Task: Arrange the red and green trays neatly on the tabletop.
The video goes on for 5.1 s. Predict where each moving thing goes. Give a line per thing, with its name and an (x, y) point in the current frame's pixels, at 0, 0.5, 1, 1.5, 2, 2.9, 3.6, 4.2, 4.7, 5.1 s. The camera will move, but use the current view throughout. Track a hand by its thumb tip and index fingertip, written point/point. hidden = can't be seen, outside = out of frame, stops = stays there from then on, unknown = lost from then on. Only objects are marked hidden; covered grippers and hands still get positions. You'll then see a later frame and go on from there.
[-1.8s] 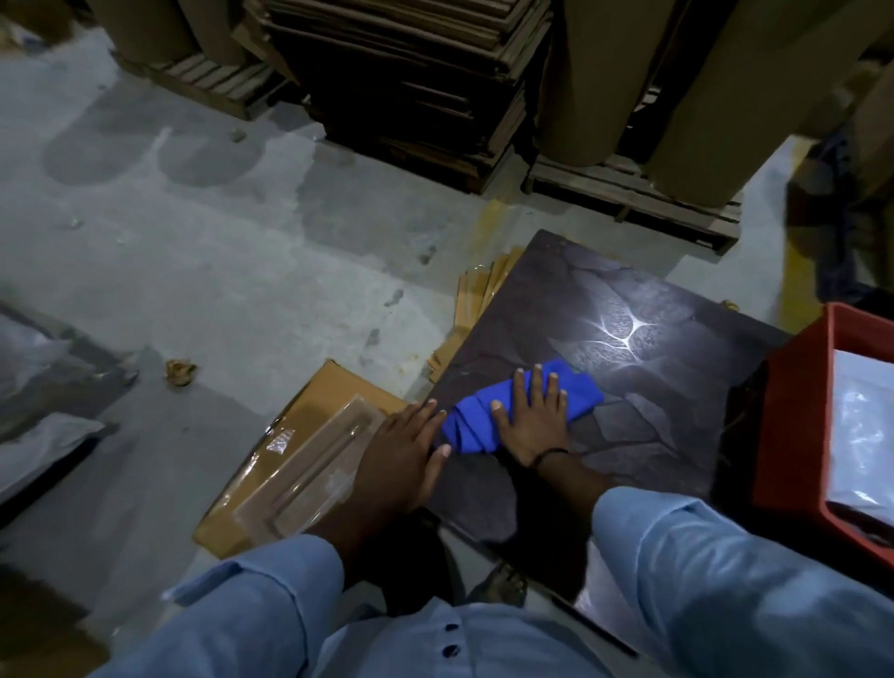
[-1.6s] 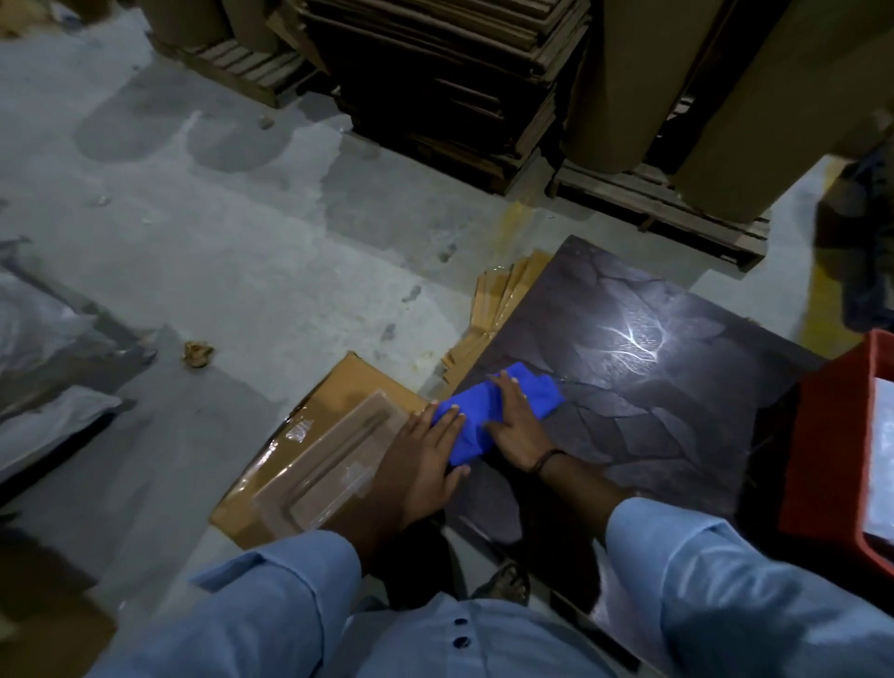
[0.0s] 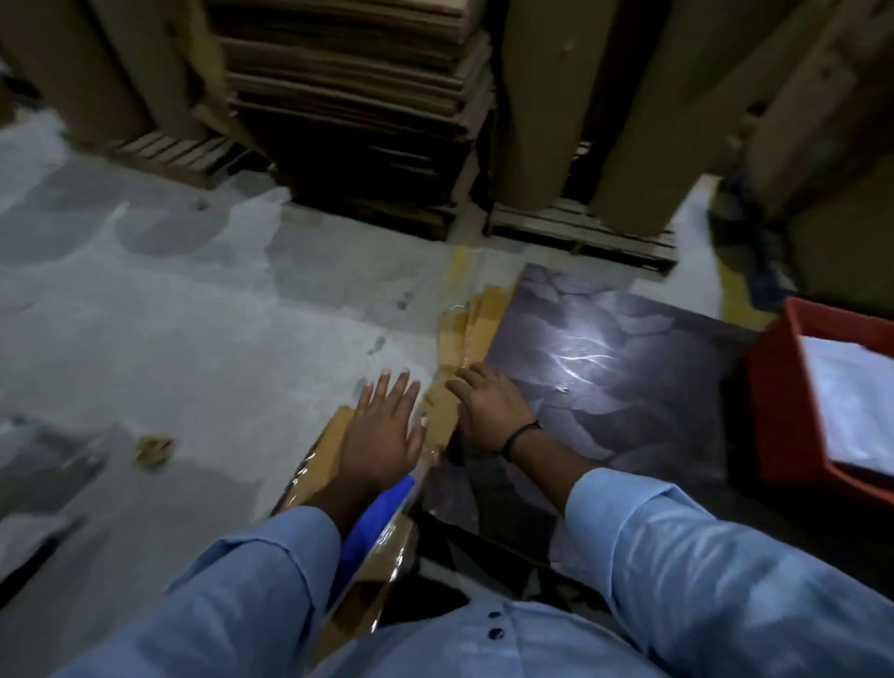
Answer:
red tray with white packets: (831, 405) (831, 405) (831, 405) (814, 405) (746, 379) (582, 308) (559, 300) (559, 299) (549, 296) (549, 296)
left hand: (421, 422)/(416, 391) (645, 396)/(637, 363) (863, 447)/(844, 408) (837, 446)/(835, 407) (742, 406)/(749, 371) (527, 331)/(536, 302) (503, 313)/(513, 287) (504, 315)/(513, 285) (593, 312)/(586, 281) (742, 364)/(723, 327)
right hand: (467, 416)/(455, 392) (698, 416)/(694, 389) outside outside outside/(885, 444) (665, 362)/(657, 357) (627, 345)/(624, 338) (630, 346)/(619, 339) (667, 355)/(665, 333) (794, 393)/(799, 372)

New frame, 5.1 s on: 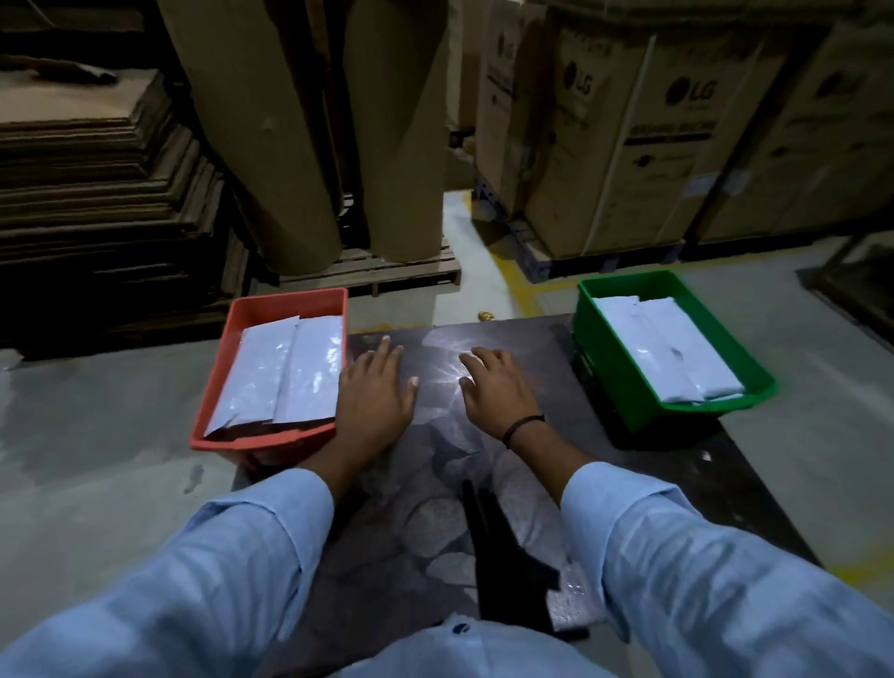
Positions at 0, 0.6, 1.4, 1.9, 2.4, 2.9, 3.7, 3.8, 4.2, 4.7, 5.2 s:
green tray with white packets: (666, 350) (666, 350) (632, 340) (516, 340) (444, 347) (425, 349) (413, 352) stops
left hand: (419, 379)/(403, 351) (623, 411)/(607, 375) (637, 417)/(618, 396) (505, 421)/(484, 394) (426, 435)/(405, 405) (392, 436)/(371, 405) (381, 445)/(358, 411) (381, 446)/(358, 411) (383, 451)/(360, 408) (386, 453)/(361, 410) (387, 459)/(360, 409)
right hand: (472, 382)/(473, 361) (677, 402)/(678, 387) (681, 396)/(696, 393) (566, 408)/(569, 393) (484, 414)/(485, 396) (449, 433)/(424, 401) (436, 435)/(411, 402) (437, 436)/(412, 403) (439, 437)/(412, 405) (449, 427)/(437, 393) (453, 424)/(439, 394)

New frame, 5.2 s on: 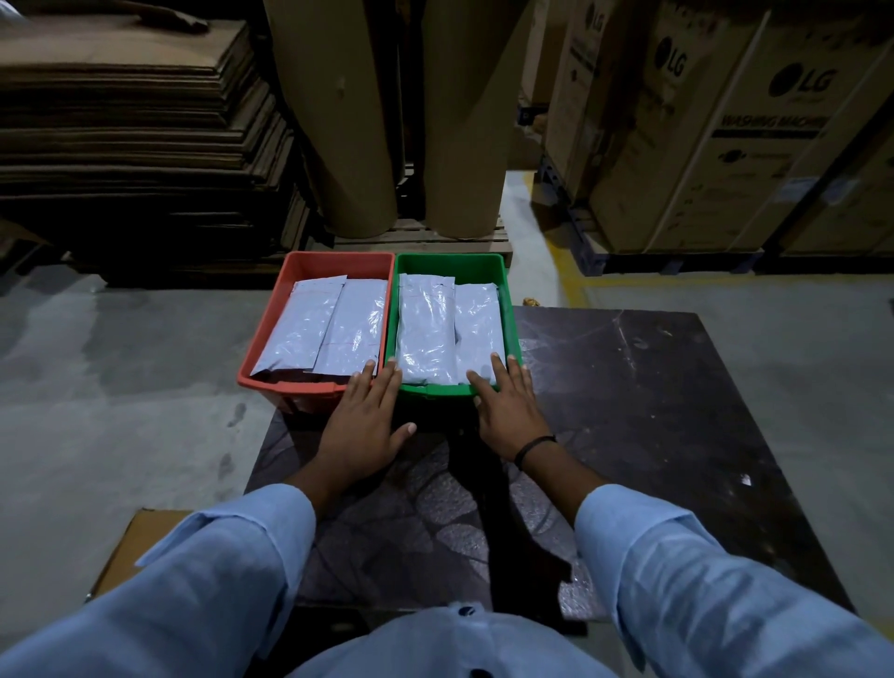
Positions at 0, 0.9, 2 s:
left hand: (414, 424)/(394, 372) (418, 430)/(394, 370) (394, 437)/(361, 383)
right hand: (482, 401)/(473, 370) (490, 403)/(481, 368) (514, 403)/(507, 374)

